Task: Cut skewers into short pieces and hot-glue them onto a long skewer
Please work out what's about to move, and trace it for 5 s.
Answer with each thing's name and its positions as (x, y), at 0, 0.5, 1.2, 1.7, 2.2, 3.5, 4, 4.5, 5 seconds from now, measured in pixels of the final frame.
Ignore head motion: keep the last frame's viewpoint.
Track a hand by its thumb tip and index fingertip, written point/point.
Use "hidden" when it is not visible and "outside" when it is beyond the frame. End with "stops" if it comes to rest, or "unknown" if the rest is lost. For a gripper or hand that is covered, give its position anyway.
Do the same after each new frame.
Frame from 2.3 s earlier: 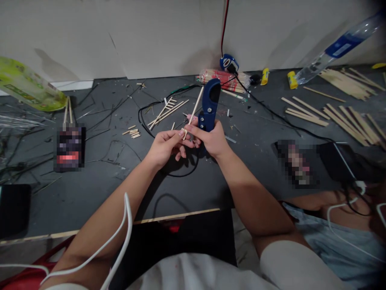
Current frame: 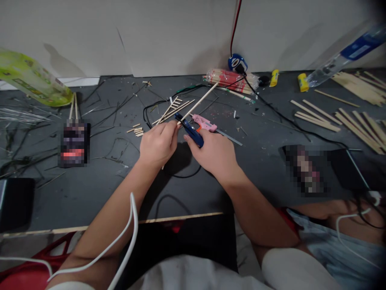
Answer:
blue hand cutter: (191, 130) (191, 132) (202, 123) (206, 78) (206, 79) (222, 101) (224, 101) (213, 106) (213, 106)
wooden skewer: (198, 103) (195, 111) (203, 95) (201, 90) (199, 86) (199, 121) (200, 123) (197, 128) (191, 130)
bunch of short skewer pieces: hidden hidden (176, 124) (172, 119) (171, 118) (191, 133) (190, 131) (182, 125) (186, 128)
left hand: (178, 128)/(178, 127) (181, 130)/(177, 134) (178, 124)/(178, 133) (174, 118)/(177, 123) (173, 117)/(177, 121) (196, 134)/(196, 138) (193, 132)/(195, 136) (187, 125)/(189, 130) (189, 128)/(192, 132)
right hand: (187, 137)/(198, 140) (192, 141)/(198, 143) (197, 134)/(206, 140) (206, 94)/(210, 88) (205, 92)/(209, 89) (197, 116)/(202, 119) (198, 116)/(204, 121) (193, 122)/(198, 122) (188, 128)/(195, 123)

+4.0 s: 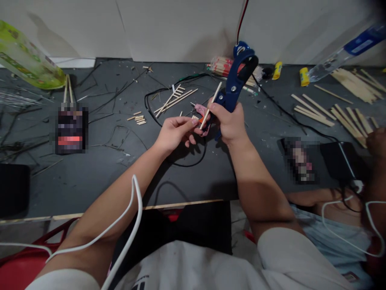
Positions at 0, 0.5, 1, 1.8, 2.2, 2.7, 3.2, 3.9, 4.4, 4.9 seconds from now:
blue hand cutter: (233, 86) (220, 92) (222, 91) (255, 83) (278, 74) (231, 92) (227, 96) (227, 94) (221, 95) (210, 116)
wooden skewer: (211, 106) (206, 113) (201, 114) (231, 96) (252, 83) (206, 105) (202, 104) (201, 106) (193, 95) (186, 95)
bunch of short skewer pieces: (195, 118) (187, 112) (191, 115) (193, 116) (193, 117) (196, 117) (199, 122) (196, 120) (190, 113) (188, 114)
left hand: (199, 119)/(199, 124) (193, 112)/(193, 117) (194, 115)/(197, 120) (197, 118)/(200, 121) (197, 117)/(200, 121) (201, 119)/(203, 123) (206, 123)/(206, 130) (200, 119)/(203, 127) (195, 114)/(197, 120) (194, 114)/(197, 119)
right hand: (206, 101)/(211, 108) (199, 109)/(203, 110) (195, 113)/(200, 111) (227, 99)/(233, 101) (251, 85)/(257, 89) (206, 98)/(202, 106) (203, 99)/(201, 106) (200, 102)/(201, 107) (191, 120)/(201, 108) (191, 125)/(199, 111)

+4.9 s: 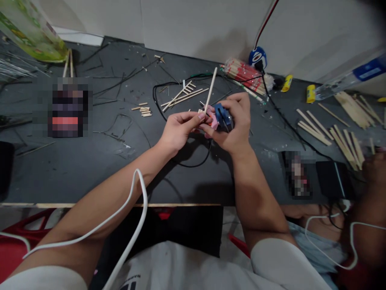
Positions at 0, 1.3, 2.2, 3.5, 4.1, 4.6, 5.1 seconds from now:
blue hand cutter: (224, 118) (266, 90) (250, 92) (203, 115) (204, 116) (202, 114) (229, 104)
wooden skewer: (210, 91) (222, 97) (216, 84) (215, 89) (214, 97) (211, 95) (163, 80)
bunch of short skewer pieces: (201, 112) (207, 117) (200, 108) hidden hidden hidden (174, 94)
left hand: (208, 113)/(209, 119) (214, 118)/(215, 124) (208, 108)/(207, 113) (192, 110)/(195, 107) (193, 113)/(191, 114) (191, 113)/(189, 114) (177, 91)/(179, 101)
right hand: (202, 125)/(212, 111) (224, 103)/(222, 112) (225, 102)/(221, 106) (204, 125)/(203, 122) (200, 125)/(204, 129) (198, 121)/(204, 128) (217, 114)/(223, 121)

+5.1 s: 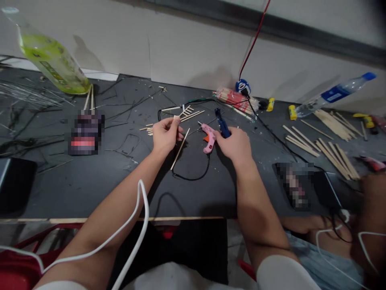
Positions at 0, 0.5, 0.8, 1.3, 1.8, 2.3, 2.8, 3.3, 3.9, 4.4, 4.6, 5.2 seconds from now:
blue hand cutter: (223, 124) (172, 92) (166, 98) (164, 98) (204, 85) (233, 123) (231, 126) (232, 125) (232, 124) (232, 125) (237, 121) (211, 135)
wooden skewer: (171, 109) (171, 109) (171, 109) (165, 108) (192, 100) (220, 138) (219, 139) (217, 136) (216, 135) (216, 132) (209, 126) (207, 119)
bunch of short skewer pieces: (177, 118) (159, 112) (164, 112) (177, 116) (186, 122) (204, 137) (205, 140) (207, 139) (207, 139) (207, 140) (200, 133) (195, 128)
left hand: (179, 115)/(181, 123) (163, 109)/(167, 115) (166, 109)/(171, 115) (180, 116)/(183, 121) (189, 121)/(192, 127) (209, 138)/(209, 143) (210, 140)/(210, 145) (212, 140)/(211, 146) (211, 141)/(210, 146) (213, 143)/(211, 148) (204, 135)/(206, 138) (196, 130)/(199, 133)
right hand: (213, 132)/(218, 138) (176, 112)/(177, 105) (174, 114)/(174, 109) (173, 113)/(173, 109) (195, 105)/(200, 105) (214, 133)/(214, 136) (210, 132)/(211, 132) (212, 133)/(211, 132) (212, 133)/(210, 131) (212, 134)/(210, 130) (218, 131)/(219, 129) (207, 142)/(209, 140)

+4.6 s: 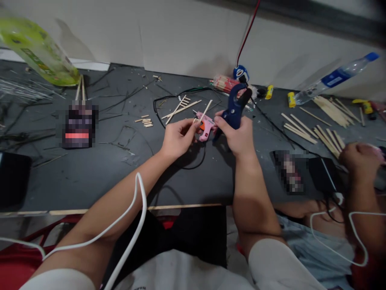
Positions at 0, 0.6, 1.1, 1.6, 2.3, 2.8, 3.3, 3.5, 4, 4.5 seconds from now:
blue hand cutter: (234, 107) (208, 124) (205, 125) (204, 124) (202, 123) (237, 95) (219, 87) (222, 85) (221, 105) (221, 106)
wooden skewer: (205, 112) (202, 105) (207, 111) (208, 110) (214, 94) (213, 94) (212, 95) (212, 94) (200, 113) (200, 113)
bunch of short skewer pieces: (196, 121) (191, 116) hidden hidden (196, 119) (184, 112) (186, 111) (186, 113) (194, 118) (193, 117)
left hand: (200, 123)/(202, 126) (192, 118)/(195, 122) (191, 124)/(194, 119) (194, 123)/(193, 122) (193, 123)/(192, 124) (190, 111)/(188, 117) (191, 110)/(190, 117) (190, 112)/(191, 118) (198, 118)/(199, 124) (198, 117)/(198, 124)
right hand: (215, 118)/(216, 117) (204, 130)/(206, 129) (200, 132)/(203, 129) (202, 132)/(206, 133) (200, 132)/(206, 132) (224, 108)/(229, 114) (210, 98)/(213, 94) (210, 98)/(214, 98) (197, 115)/(202, 117) (196, 116)/(200, 118)

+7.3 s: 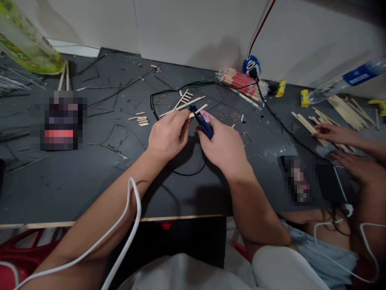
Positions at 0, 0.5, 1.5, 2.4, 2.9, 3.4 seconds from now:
blue hand cutter: (202, 122) (201, 122) (203, 123) (220, 109) (235, 96) (234, 108)
wooden skewer: (200, 110) (199, 110) hidden hidden (204, 120) (202, 122)
bunch of short skewer pieces: (191, 115) (192, 115) (197, 117) (180, 105) (192, 116) (196, 119)
left hand: (188, 121)/(191, 116) (190, 120)/(189, 117) (190, 124)/(192, 121) (185, 105)/(184, 114) (196, 117)/(196, 122) (203, 120)/(201, 126)

